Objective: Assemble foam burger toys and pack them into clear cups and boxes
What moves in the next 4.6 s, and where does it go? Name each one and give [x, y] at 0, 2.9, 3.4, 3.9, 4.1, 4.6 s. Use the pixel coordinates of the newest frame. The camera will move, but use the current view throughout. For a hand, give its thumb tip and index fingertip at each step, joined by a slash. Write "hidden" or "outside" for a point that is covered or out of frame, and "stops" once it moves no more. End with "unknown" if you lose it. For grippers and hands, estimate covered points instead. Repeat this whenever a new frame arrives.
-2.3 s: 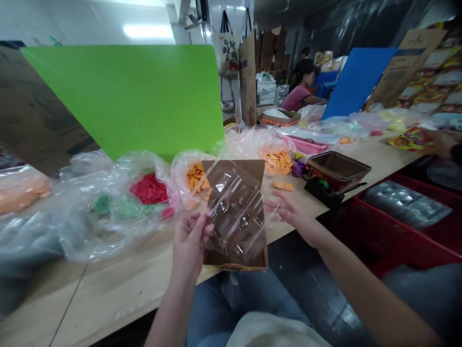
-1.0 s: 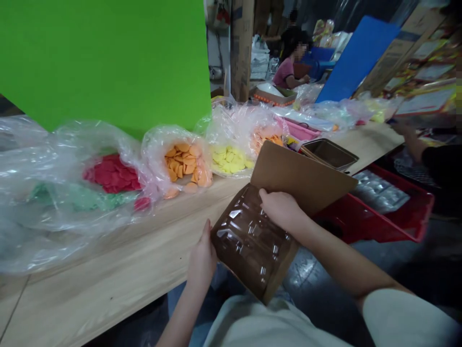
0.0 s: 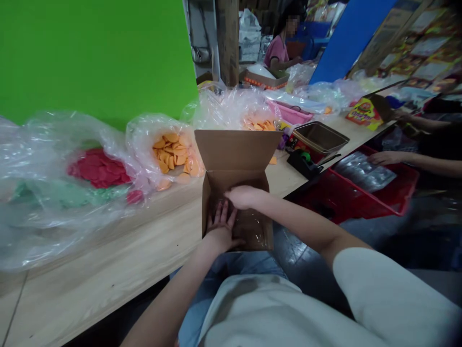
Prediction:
stack of clear clamshell cases: hidden hidden outside [167, 218] [162, 224] [140, 230]

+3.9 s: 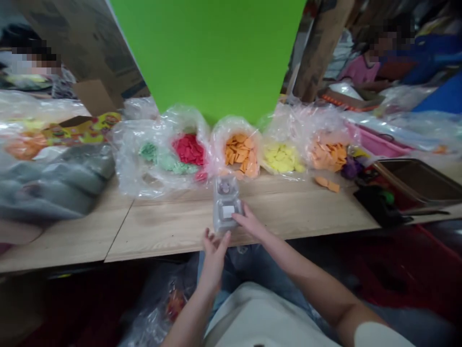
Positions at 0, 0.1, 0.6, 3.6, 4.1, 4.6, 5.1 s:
stack of clear clamshell cases: [227, 202] [222, 205] [209, 203] hidden hidden [221, 195] [221, 195]
clear clamshell case: hidden hidden hidden [336, 200] [333, 200] [347, 209] [348, 204]
clear clamshell case: hidden hidden hidden [307, 194] [319, 197] [331, 200] [331, 200]
clear clamshell case: hidden hidden hidden hidden hidden [245, 201] [289, 199]
left hand: [224, 234]/[208, 228] [223, 234]/[199, 218] [215, 236]/[219, 224] unknown
right hand: [231, 216]/[233, 203] [228, 214]/[228, 204] [219, 209]/[222, 209] [302, 214]/[294, 207] [329, 212]/[326, 199] [349, 207]/[350, 210] [340, 159]/[338, 161]

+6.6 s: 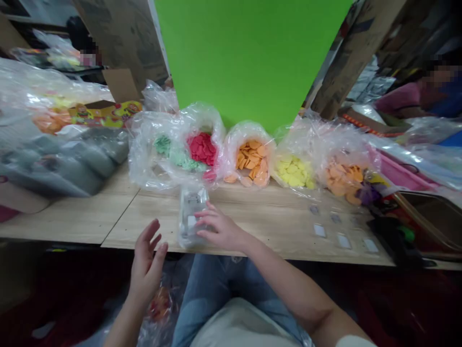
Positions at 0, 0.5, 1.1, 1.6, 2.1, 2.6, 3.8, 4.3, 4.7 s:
clear clamshell case: hidden hidden [278, 211] [297, 208] [289, 212] [298, 213] [298, 212] [296, 218] [296, 218]
clear clamshell case: hidden hidden hidden [245, 210] [259, 212] [269, 210] [274, 209] stops
clear clamshell case: hidden hidden hidden hidden [230, 215] [234, 213] [254, 213] stops
clear clamshell case: hidden hidden hidden hidden hidden hidden [237, 203] [221, 215] [237, 211]
left hand: [164, 244]/[153, 226] [254, 221]/[249, 206] [253, 220]/[243, 207] [246, 212]/[247, 209] [223, 213]/[235, 216] [228, 214]/[238, 213] [244, 200]/[243, 194] [219, 244]/[209, 222] [189, 240]/[187, 238]
right hand: [196, 234]/[194, 230] [272, 219]/[268, 215] [285, 217]/[286, 214] [257, 211]/[256, 207] [287, 220]/[293, 211] [266, 216]/[268, 212] [296, 226]/[298, 213] [222, 234]/[220, 231] [228, 231]/[229, 221]

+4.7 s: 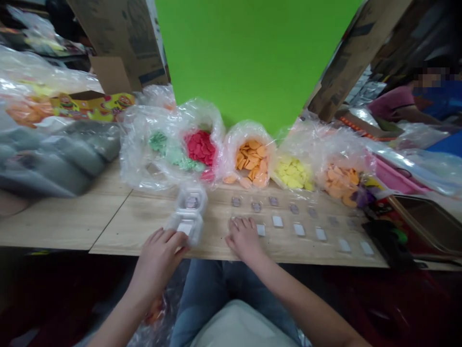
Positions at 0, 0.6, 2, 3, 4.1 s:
stack of clear clamshell cases: [188, 216] [147, 215] [119, 209] [108, 213] [111, 207]
clear clamshell case: hidden hidden hidden [142, 217] [164, 211]
left hand: [188, 246]/[185, 243] [134, 223]/[125, 224] [99, 208]/[117, 199] [124, 216]/[140, 207] [93, 204]/[85, 192]
right hand: [228, 235]/[229, 224] [187, 218]/[188, 207] [126, 221]/[124, 220] [131, 246]/[132, 241] [145, 236]/[151, 225]

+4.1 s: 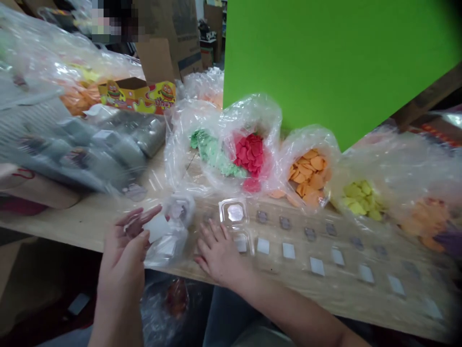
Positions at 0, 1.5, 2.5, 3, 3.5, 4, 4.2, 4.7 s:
stack of clear clamshell cases: [170, 231] [78, 231] [80, 223] [61, 233] [69, 227] [66, 231] stops
clear clamshell case: [209, 224] [213, 234] stops
clear clamshell case: hidden hidden [151, 221] [157, 223] [161, 222] stops
clear clamshell case: hidden hidden hidden [128, 203] [137, 211] stops
left hand: [154, 230]/[143, 211] [108, 250]/[103, 248] [97, 250]/[93, 250] [137, 224]/[141, 220] [68, 258]/[72, 226] unknown
right hand: [197, 259]/[199, 242] [164, 276]/[176, 256] [146, 250]/[146, 237] [142, 243]/[150, 237] [145, 253]/[152, 246] outside/[244, 340] outside/[263, 345] outside/[279, 344]

